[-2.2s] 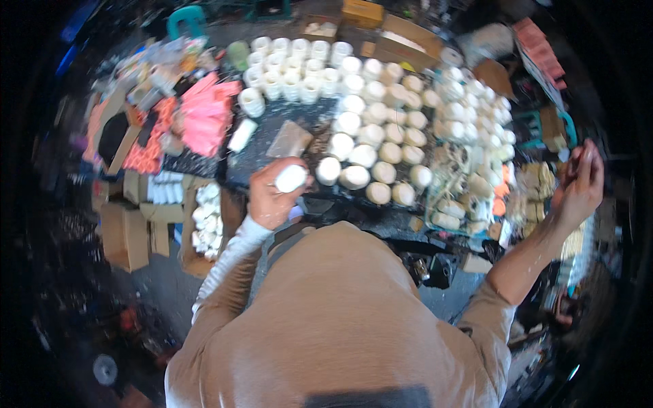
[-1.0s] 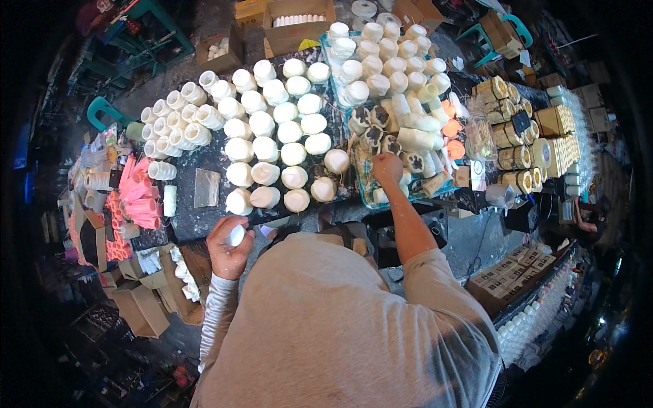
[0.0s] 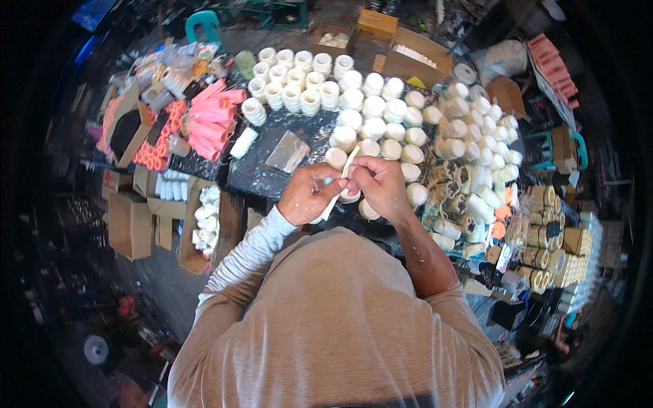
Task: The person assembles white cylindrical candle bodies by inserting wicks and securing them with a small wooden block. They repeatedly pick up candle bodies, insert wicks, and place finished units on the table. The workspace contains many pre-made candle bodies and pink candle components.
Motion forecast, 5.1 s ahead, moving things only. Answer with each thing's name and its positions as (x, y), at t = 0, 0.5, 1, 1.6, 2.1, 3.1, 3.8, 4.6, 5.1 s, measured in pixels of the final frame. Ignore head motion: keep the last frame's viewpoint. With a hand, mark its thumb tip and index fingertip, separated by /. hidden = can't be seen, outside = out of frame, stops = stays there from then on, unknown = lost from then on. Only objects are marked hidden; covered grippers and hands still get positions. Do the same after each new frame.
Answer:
white cylindrical candle mold: (319, 212) (285, 209) (305, 193) (284, 193) (278, 197) (264, 205) (244, 189) (281, 200) (269, 192)
bundle of white wicks: (341, 182) (259, 172) (282, 163) (274, 157) (258, 180) (238, 200) (221, 180) (233, 174) (233, 174)
single white wick: hidden hidden hidden hidden hidden (273, 149) (280, 163) (284, 173) (286, 180)
left hand: (342, 186)/(341, 184) (281, 170)/(281, 176) (289, 162)/(292, 165) (295, 157)/(298, 163) (283, 175)/(282, 176) (271, 168)/(274, 164) (231, 155)/(235, 154) (278, 158)/(272, 164) (284, 188)/(278, 177)
right hand: (355, 170)/(347, 169) (313, 158)/(309, 157) (316, 164)/(314, 168) (298, 152)/(298, 148) (289, 153)/(288, 155) (274, 161)/(271, 160) (296, 162)/(292, 161) (311, 186)/(312, 182) (290, 191)/(287, 182)

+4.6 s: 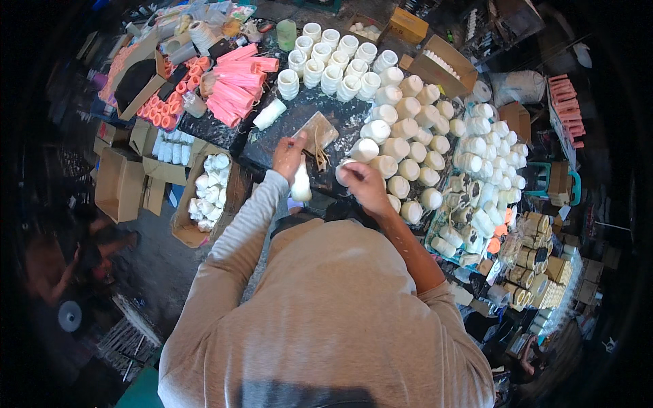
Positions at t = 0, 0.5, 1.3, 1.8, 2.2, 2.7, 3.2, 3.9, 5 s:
white cylindrical candle mold: (301, 182) (310, 173) (310, 181) (315, 180) (317, 178) (319, 180) (286, 153) (297, 144) (317, 151)
single white wick: (326, 155) (330, 163) (322, 184) hidden hidden hidden hidden hidden hidden
left hand: (307, 138)/(297, 142) (327, 172)/(321, 158) (316, 185)/(314, 167) (319, 185)/(313, 165) (319, 185)/(315, 163) (324, 185)/(319, 163) (263, 123)/(291, 127) (274, 128)/(295, 127) (292, 150)/(302, 149)
right hand: (342, 173)/(341, 169) (333, 176)/(328, 165) (337, 198)/(334, 185) (336, 195)/(330, 182) (337, 194)/(333, 182) (333, 193)/(327, 180) (322, 175)/(324, 168) (303, 153)/(302, 148) (318, 164)/(333, 144)

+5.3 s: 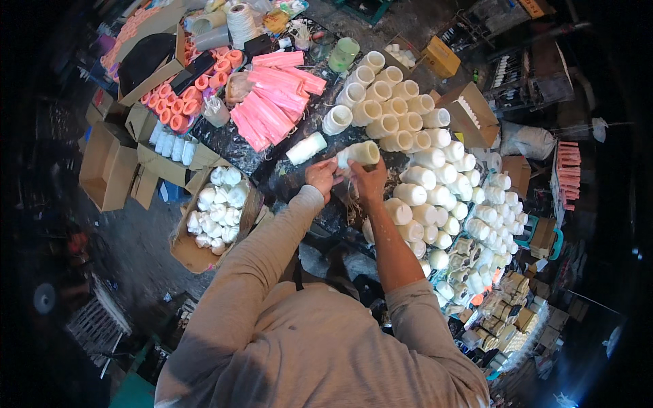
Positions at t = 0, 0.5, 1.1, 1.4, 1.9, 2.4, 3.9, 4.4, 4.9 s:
white cylindrical candle mold: (358, 155) (355, 134) stops
white cylindrical candle mold: (306, 149) (310, 146) (351, 163) (367, 152) (373, 143) (378, 146) stops
bundle of white wicks: (353, 196) (353, 196) (353, 196) (353, 196) (353, 196) (350, 187) (326, 165) (324, 173) (324, 173)
single white wick: hidden hidden hidden hidden hidden hidden hidden (389, 229) (409, 262)
left hand: (335, 158)/(339, 159) (305, 168)/(297, 143) (331, 182)/(331, 163) (341, 165)/(345, 156) (346, 161)/(348, 154) (325, 204)/(323, 196) (322, 164)/(315, 157) (394, 213)/(391, 217) (391, 258)/(387, 263)
right hand: (351, 163)/(361, 151) (347, 151)/(362, 141) (341, 171)/(347, 164) (359, 160)/(365, 154) (360, 150)/(371, 143) (342, 200)/(351, 201) (370, 246)/(369, 251) (388, 255)/(384, 254) (424, 263)/(418, 264)

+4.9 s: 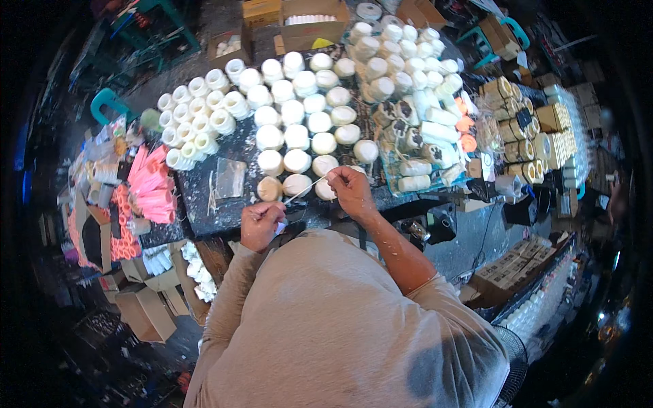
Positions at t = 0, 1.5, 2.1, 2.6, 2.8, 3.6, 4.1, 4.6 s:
white cylindrical candle mold: (413, 184) (378, 179) (279, 214) (251, 217) (247, 223) (229, 234) stops
single white wick: (306, 190) hidden hidden (256, 180) (270, 180) (290, 222) (267, 258) (262, 250)
left hand: (279, 204)/(284, 210) (367, 210)/(359, 154) (294, 218)/(289, 203) (263, 221)/(256, 204) (258, 226)/(250, 207) (234, 238)/(229, 223) (230, 244)/(223, 224) (230, 240)/(223, 224)
right hand: (327, 176)/(327, 181) (384, 176)/(373, 176) (309, 98)/(299, 114) (252, 199)/(246, 193) (248, 205)/(244, 200) (243, 214)/(243, 213) (232, 241)/(227, 237) (237, 235)/(225, 232)

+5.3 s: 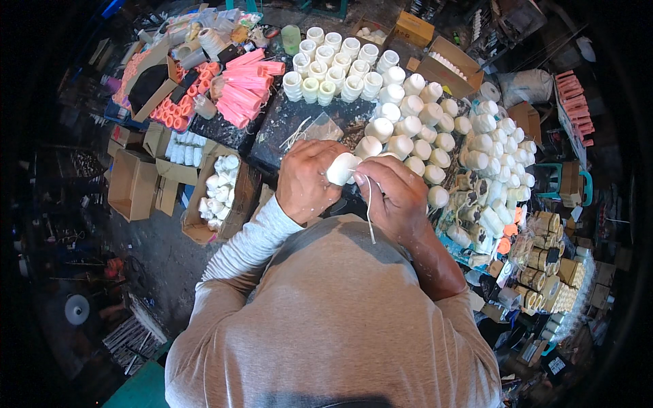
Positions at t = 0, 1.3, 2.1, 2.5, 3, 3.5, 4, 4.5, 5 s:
white cylindrical candle mold: (343, 168) (329, 162) (320, 153) (325, 153) (331, 150) (331, 150) (336, 143) (344, 142) (344, 149)
single white wick: (369, 202) (368, 175) hidden hidden hidden hidden hidden hidden hidden
left hand: (341, 176)/(346, 158) (349, 168)/(329, 145) (299, 132)/(321, 130) (306, 138)/(325, 137) (311, 137)/(330, 136) (313, 140)/(326, 136) (319, 134)/(335, 131) (325, 135)/(340, 133) (326, 139)/(326, 125)
right hand: (361, 177)/(360, 166) (367, 155)/(364, 148) (329, 152)/(326, 149) (334, 158)/(331, 148) (341, 159)/(329, 144) (343, 158)/(336, 150) (332, 145)/(332, 134) (351, 151)/(344, 136) (355, 167)/(360, 144)

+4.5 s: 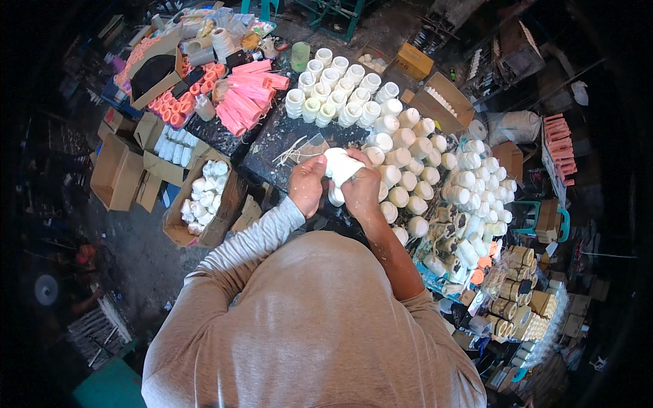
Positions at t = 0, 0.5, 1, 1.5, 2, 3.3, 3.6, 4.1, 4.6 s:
white cylindrical candle mold: (342, 166) (342, 173) (338, 181) (331, 184) (330, 154) (339, 125) stops
bundle of white wicks: (290, 151) (290, 151) (290, 151) (290, 151) (290, 151) (294, 148) (312, 148) (335, 163) hidden
left hand: (323, 157)/(337, 156) (324, 161)/(326, 147) (326, 175)/(320, 152) (310, 173)/(312, 170) (309, 160)/(308, 159) (288, 163)/(285, 163) (299, 162)/(297, 158) (331, 169)/(333, 172) (345, 173)/(341, 159)
right hand: (344, 175)/(340, 160) (347, 191)/(355, 170) (362, 207)/(359, 195) (355, 201)/(353, 198) (326, 164)/(335, 155) (319, 159)/(324, 158) (306, 161)/(307, 165) (333, 187)/(335, 190) (377, 207)/(373, 213)

